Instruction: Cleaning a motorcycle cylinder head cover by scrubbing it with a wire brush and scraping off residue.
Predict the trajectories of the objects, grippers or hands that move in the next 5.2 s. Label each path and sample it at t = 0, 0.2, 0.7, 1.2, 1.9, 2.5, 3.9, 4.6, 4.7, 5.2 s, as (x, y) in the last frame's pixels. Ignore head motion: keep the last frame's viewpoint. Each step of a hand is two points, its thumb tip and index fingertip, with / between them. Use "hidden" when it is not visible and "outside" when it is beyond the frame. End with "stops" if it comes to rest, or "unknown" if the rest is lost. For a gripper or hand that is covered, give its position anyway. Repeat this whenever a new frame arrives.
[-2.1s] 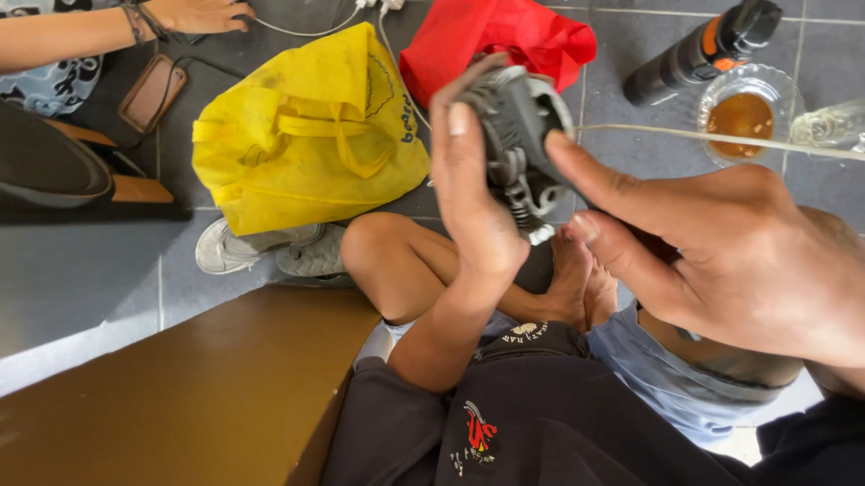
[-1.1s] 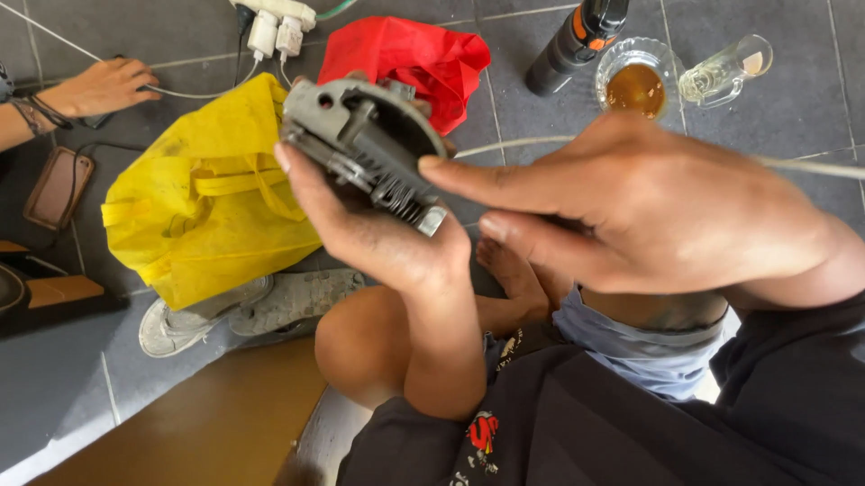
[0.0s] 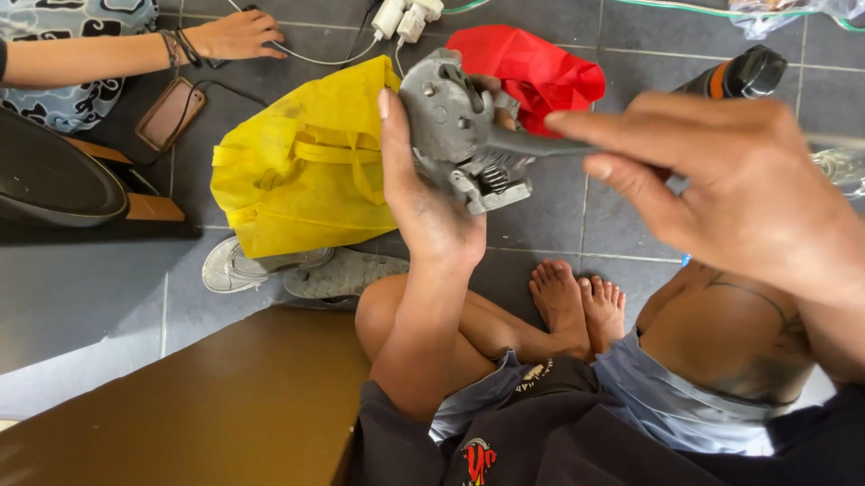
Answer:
grey metal engine cover with spring: (457, 128) (450, 129) (435, 127) (436, 152) (491, 155) (500, 170) (488, 193) (482, 203) stops
black wire brush: (574, 144) (553, 169) (562, 144) (576, 168) (622, 235) (603, 216) (539, 252) (542, 224) (536, 240) (543, 240)
left hand: (383, 96)/(471, 82) (377, 106)/(466, 95) (379, 132)/(385, 82) (380, 160)/(378, 102) (444, 161)/(427, 115) (454, 174)/(451, 136) (424, 179)/(465, 147) (415, 184)/(467, 155) (409, 180)/(454, 151) (410, 181)/(464, 155)
right hand: (590, 166)/(561, 121) (569, 172)/(539, 149) (584, 150)/(567, 119) (594, 171)/(574, 145) (647, 263)/(612, 199) (625, 232)/(589, 182) (573, 276)/(532, 234) (574, 254)/(559, 220) (576, 254)/(541, 226) (565, 269)/(555, 236)

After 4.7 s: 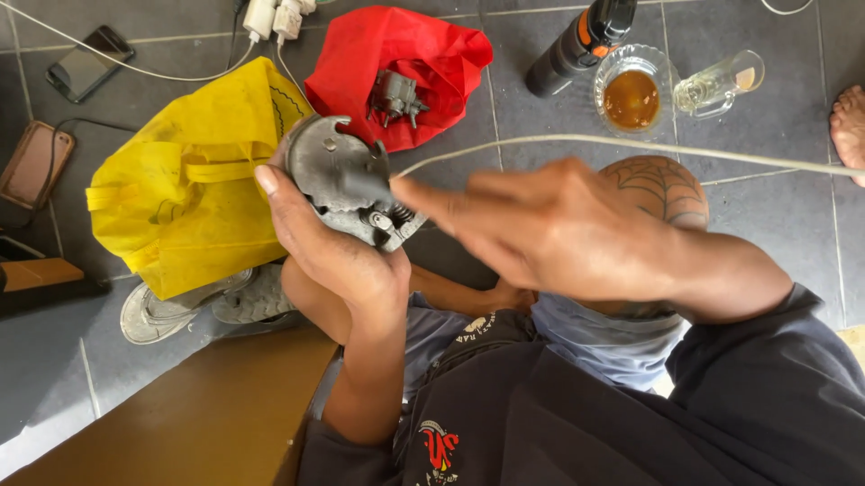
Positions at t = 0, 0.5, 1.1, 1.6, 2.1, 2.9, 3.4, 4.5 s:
grey metal engine cover with spring: (346, 178) (345, 177) (357, 181) (371, 179) (363, 184) (352, 187) (353, 182) (340, 185)
black wire brush: (416, 205) (420, 204) (452, 148) (463, 149) (462, 136) (436, 214) (431, 213) (421, 208)
left hand: (260, 172)/(309, 133) (256, 172)/(314, 134) (280, 178)/(329, 140) (296, 166)/(344, 132) (282, 169)/(332, 128) (269, 176)/(321, 131) (272, 173)/(328, 139) (257, 174)/(306, 134)
right hand: (462, 211)/(412, 190) (446, 227)/(430, 198) (462, 158)/(443, 130) (469, 154)/(451, 136) (469, 142)/(455, 120) (454, 226)/(429, 205) (450, 224)/(426, 210) (441, 222)/(419, 195)

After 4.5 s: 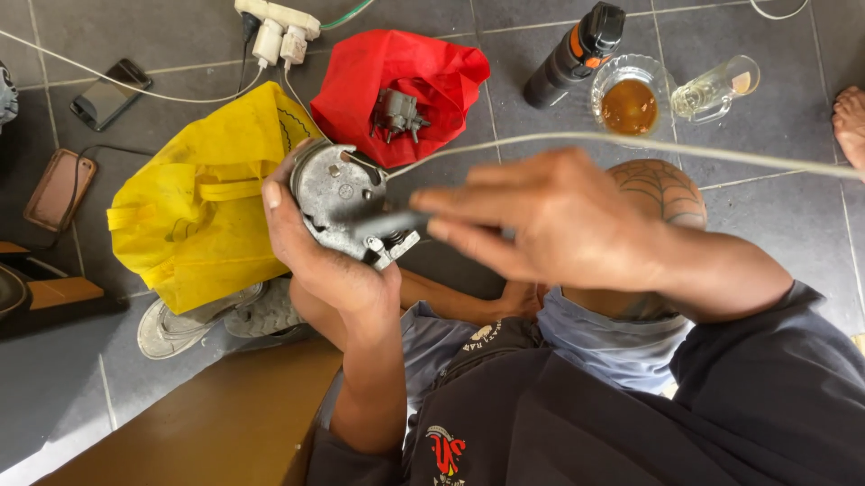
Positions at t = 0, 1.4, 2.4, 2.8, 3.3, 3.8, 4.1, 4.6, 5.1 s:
grey metal engine cover with spring: (343, 200) (364, 205) (314, 220) (260, 224) (289, 211) (311, 207) (329, 207) (347, 210) (351, 211)
black wire brush: (419, 219) (447, 172) (397, 223) (383, 189) (367, 245) (391, 241) (418, 225) (443, 224) (446, 228)
left hand: (267, 192)/(311, 154) (297, 199)/(337, 163) (227, 233)/(271, 167) (201, 255)/(186, 204) (327, 210)/(224, 230) (242, 218)/(262, 166) (258, 211)/(288, 161) (280, 208)/(308, 161) (284, 211)/(317, 162)
right hand: (438, 232)/(417, 207) (460, 184)/(446, 168) (413, 234)/(393, 206) (397, 202)/(384, 173) (389, 257)/(370, 224) (411, 256)/(393, 218) (437, 236)/(415, 207) (453, 237)/(435, 208) (453, 239)/(436, 207)

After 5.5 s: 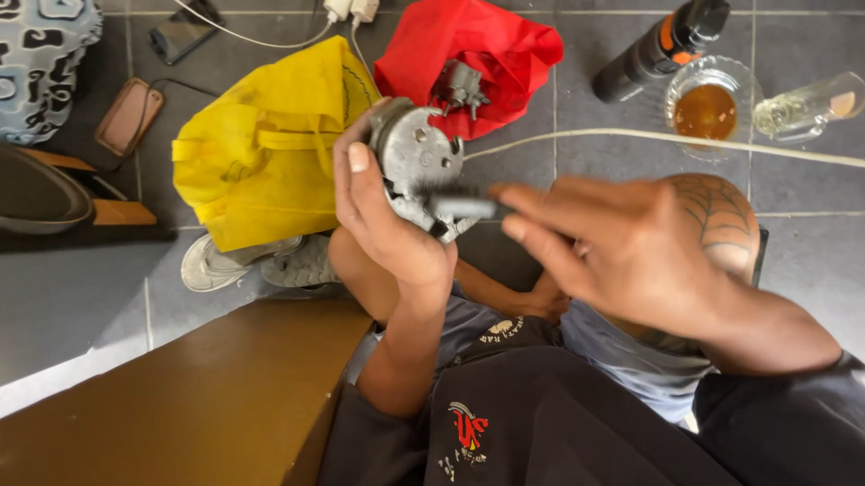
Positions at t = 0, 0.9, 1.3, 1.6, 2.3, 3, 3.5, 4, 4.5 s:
grey metal engine cover with spring: (422, 165) (433, 171) (436, 166) (451, 173) (497, 150) (464, 146) (484, 132) (453, 141) (425, 134)
black wire brush: (506, 212) (512, 200) (510, 219) (519, 216) (595, 198) (643, 187) (620, 217) (519, 200) (525, 199)
left hand: (356, 154)/(393, 116) (373, 156)/(409, 117) (381, 156)/(413, 130) (397, 156)/(425, 128) (452, 125)/(466, 93) (427, 129)/(441, 105) (430, 116)/(461, 94) (373, 128)/(449, 92) (376, 141)/(359, 78)
right hand: (514, 228)/(495, 197) (521, 201)/(513, 172) (513, 233)/(498, 198) (525, 229)/(511, 201) (607, 211)/(591, 188) (635, 199)/(631, 160) (613, 221)/(622, 165) (566, 242)/(541, 188) (594, 229)/(542, 194)

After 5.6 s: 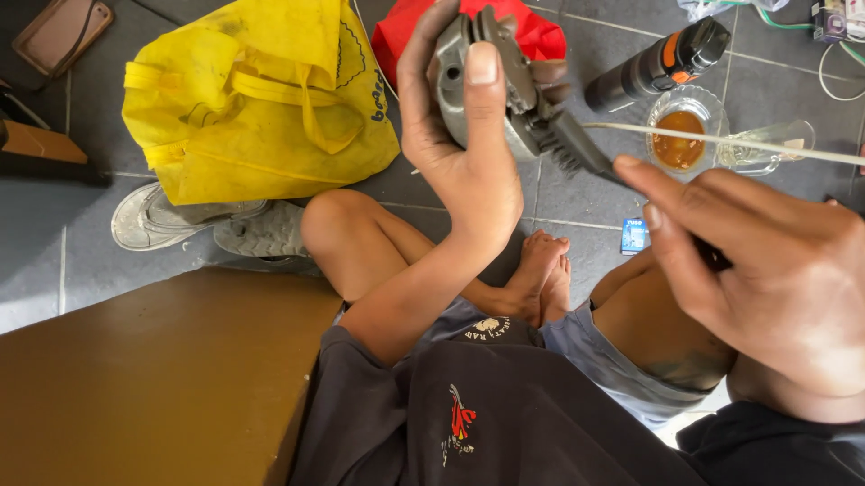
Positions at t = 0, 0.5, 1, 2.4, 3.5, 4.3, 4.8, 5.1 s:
grey metal engine cover with spring: (497, 92) (509, 92) (544, 134) (537, 122) (548, 149) (522, 134) (500, 123) (500, 123)
black wire brush: (619, 178) (634, 143) (631, 142) (748, 61) (622, 128) (589, 207) (576, 222) (583, 225)
left hand: (482, 57)/(445, 15) (479, 60)/(458, 13) (505, 93)/(518, 56) (493, 67)/(568, 62) (493, 93)/(554, 68) (461, 88)/(523, 53) (426, 76)/(496, 35) (427, 79)/(493, 34)
right hand: (666, 198)/(629, 158) (669, 164)/(651, 119) (657, 165)/(644, 124) (756, 85)/(784, 0) (635, 183)/(641, 112) (617, 251)/(591, 192) (623, 265)/(577, 210) (622, 274)/(579, 214)

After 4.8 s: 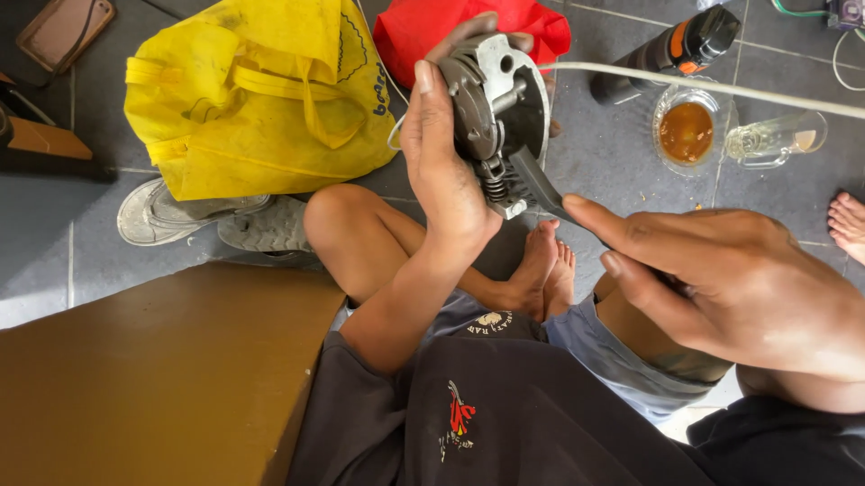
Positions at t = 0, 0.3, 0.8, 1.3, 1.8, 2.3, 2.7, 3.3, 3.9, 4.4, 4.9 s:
grey metal engine cover with spring: (497, 119) (498, 119) (487, 117) (494, 121) (559, 134) (576, 140) (507, 110) (507, 114) (521, 122) (545, 131) (544, 131)
black wire brush: (574, 219) (582, 222) (598, 205) (618, 176) (632, 172) (646, 167) (658, 164) (674, 169) (658, 216) (698, 208) (692, 212)
left hand: (422, 71)/(492, 29) (423, 74)/(490, 28) (412, 75)/(471, 28) (427, 77)/(487, 33) (548, 85)/(588, 60) (573, 98)/(612, 74) (448, 52)/(498, 38) (446, 55)/(507, 42) (465, 62)/(549, 54) (488, 61)/(559, 42) (499, 59)/(560, 48)
right hand: (623, 263)/(575, 207) (621, 272)/(578, 211) (652, 211)/(595, 187) (669, 205)/(625, 156) (626, 193)/(597, 171) (640, 198)/(614, 180) (694, 201)/(653, 132) (696, 208)/(718, 145) (678, 271)/(674, 228) (580, 215)/(603, 162) (584, 224)/(609, 168)

